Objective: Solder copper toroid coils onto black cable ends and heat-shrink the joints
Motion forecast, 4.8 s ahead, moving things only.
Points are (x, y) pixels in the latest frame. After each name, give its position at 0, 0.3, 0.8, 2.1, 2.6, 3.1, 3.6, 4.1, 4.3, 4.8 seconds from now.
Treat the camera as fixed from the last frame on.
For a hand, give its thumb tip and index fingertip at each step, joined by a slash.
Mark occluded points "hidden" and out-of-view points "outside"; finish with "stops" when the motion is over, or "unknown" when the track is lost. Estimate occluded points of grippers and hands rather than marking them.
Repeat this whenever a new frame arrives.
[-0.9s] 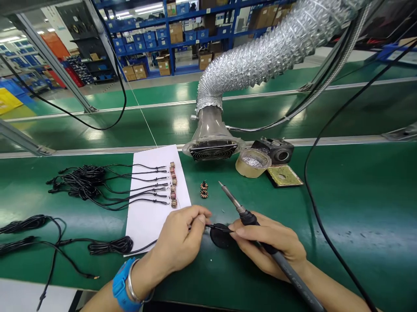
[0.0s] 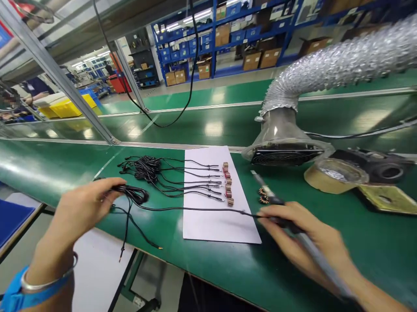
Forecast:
soldering iron: (296, 231) (233, 217) (236, 220) (286, 206) (330, 251) (333, 254) (351, 252) (345, 264) (344, 268) (356, 250)
black bundled cable with coil: (129, 192) (139, 184) (147, 186) (150, 180) stops
copper toroid coil: (264, 199) (264, 199) (264, 199) (265, 197) (294, 242) (294, 244) (300, 243) (298, 239) (298, 241) (306, 241)
thin silver solder wire: (234, 134) (234, 134) (234, 134) (227, 131) (259, 152) (253, 138) (254, 138) (255, 136) (259, 137) (274, 135)
left hand: (120, 189)/(122, 181) (135, 181)/(137, 177) (145, 191)/(147, 188) (231, 209)/(233, 206) (284, 246)/(281, 230) (284, 247)/(289, 234) (296, 236)/(287, 245) (303, 248)/(290, 255) (301, 249)/(292, 257) (298, 255)/(301, 245)
right hand: (266, 221)/(262, 214) (226, 208)/(215, 203) (229, 208)/(219, 203) (267, 201)/(277, 192) (306, 247)/(308, 237) (311, 250)/(312, 240) (320, 241)/(319, 231) (330, 259)/(314, 245) (334, 263)/(313, 248) (332, 243)/(326, 224)

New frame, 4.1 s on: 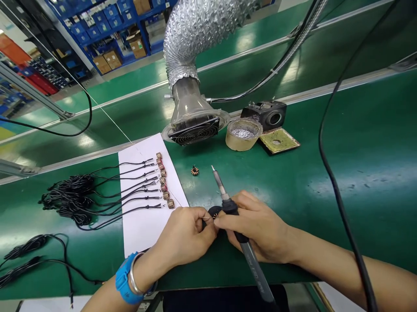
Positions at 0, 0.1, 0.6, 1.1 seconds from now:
soldering iron: (239, 231) (240, 234) (244, 215) (241, 220)
thin silver solder wire: (129, 140) (132, 140) (143, 134) (163, 129)
left hand: (217, 225)/(211, 235) (217, 227)/(213, 237) (215, 234)/(217, 223) (210, 227)/(221, 226)
right hand: (233, 228)/(217, 226) (237, 230)/(218, 227) (232, 213)/(221, 201) (230, 215)/(219, 206)

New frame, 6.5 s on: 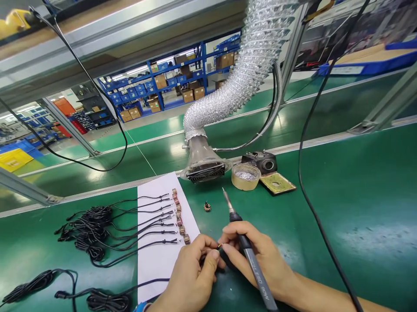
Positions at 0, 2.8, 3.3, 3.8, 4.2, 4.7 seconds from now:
soldering iron: (244, 243) hidden hidden hidden (235, 263) (245, 252)
black bundled cable: (109, 302) hidden hidden (108, 311) (113, 301) (114, 297)
copper toroid coil: (220, 247) hidden hidden hidden hidden (226, 258)
thin silver solder wire: (147, 162) (147, 162) (147, 162) (151, 165) (154, 168) (143, 176)

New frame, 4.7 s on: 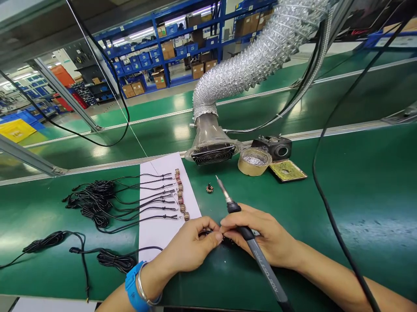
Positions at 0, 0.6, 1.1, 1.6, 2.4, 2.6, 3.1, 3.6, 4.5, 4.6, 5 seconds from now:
soldering iron: (246, 232) (254, 238) (315, 248) (309, 244) (304, 253) (302, 261) (309, 263) (304, 252) (253, 250) (252, 250) (266, 249)
black bundled cable: (116, 260) (121, 258) (123, 257) (124, 255) stops
copper toroid coil: (225, 236) (231, 234) stops
thin silver solder wire: (145, 153) (149, 149) (150, 153) (152, 154) (153, 156) (153, 155) stops
right hand: (228, 230)/(223, 225) (240, 229)/(230, 221) (282, 238)/(272, 229) (276, 236)/(269, 230) (276, 246)/(266, 236) (276, 253)/(265, 240) (282, 256)/(270, 241) (271, 239)/(267, 220) (237, 240)/(228, 230) (237, 240)/(227, 232) (248, 244)/(239, 234)

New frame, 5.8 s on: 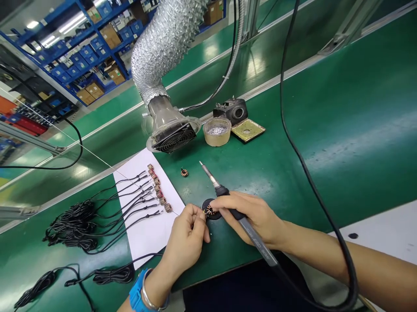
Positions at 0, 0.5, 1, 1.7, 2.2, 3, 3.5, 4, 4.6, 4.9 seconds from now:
soldering iron: (240, 217) (284, 218) (280, 222) (284, 227) (285, 219) (226, 221) (227, 218) (228, 223) (279, 202) (276, 202)
black bundled cable: (113, 276) (115, 275) (117, 273) (119, 271) (119, 270) (109, 277) (110, 276) (112, 275) (119, 272) (121, 270)
left hand: (204, 211)/(204, 222) (206, 212)/(206, 224) (207, 212)/(206, 223) (207, 213)/(207, 224) (207, 212)/(207, 223) (205, 213)/(208, 230) (203, 211)/(205, 223) (210, 216)/(204, 226) (206, 204)/(205, 213) (207, 204)/(206, 214)
right hand: (224, 212)/(212, 205) (261, 218)/(246, 211) (256, 221)/(243, 215) (263, 230)/(246, 219) (260, 217)/(247, 201) (213, 214)/(200, 217) (215, 213)/(203, 212) (220, 218)/(206, 219) (254, 203)/(243, 195) (253, 202)/(243, 200)

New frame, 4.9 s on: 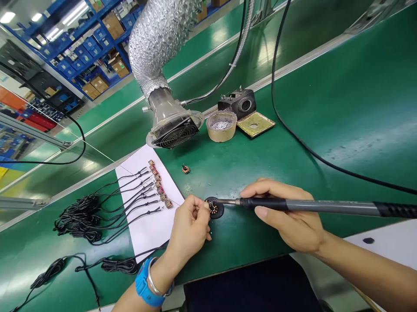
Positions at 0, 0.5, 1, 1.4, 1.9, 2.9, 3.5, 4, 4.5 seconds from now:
soldering iron: (281, 205) (280, 212) (287, 215) (287, 214) (292, 209) (235, 207) (224, 195) (210, 190) (214, 192)
black bundled cable: (119, 265) (120, 263) (122, 262) (122, 262) (119, 265) (116, 263) (106, 270) (95, 278) (99, 280)
copper toroid coil: (212, 208) (212, 208) (213, 208) (213, 207) (212, 208) (211, 208) (212, 198) (200, 203) (201, 209)
thin silver solder wire: (119, 165) (121, 164) (122, 166) (123, 165) (118, 164) (105, 157) (93, 155) (82, 152) (82, 152)
left hand: (208, 202)/(207, 213) (209, 202)/(207, 213) (209, 203)/(207, 214) (209, 203)/(208, 213) (213, 214)/(210, 220) (212, 218)/(206, 201) unknown
right hand: (256, 203)/(245, 201) (256, 213)/(244, 207) (264, 214)/(249, 207) (264, 213)/(249, 205) (264, 206)/(251, 195) (223, 210)/(213, 204) (207, 205)/(206, 192) (201, 219)/(186, 192) (197, 207)/(196, 194)

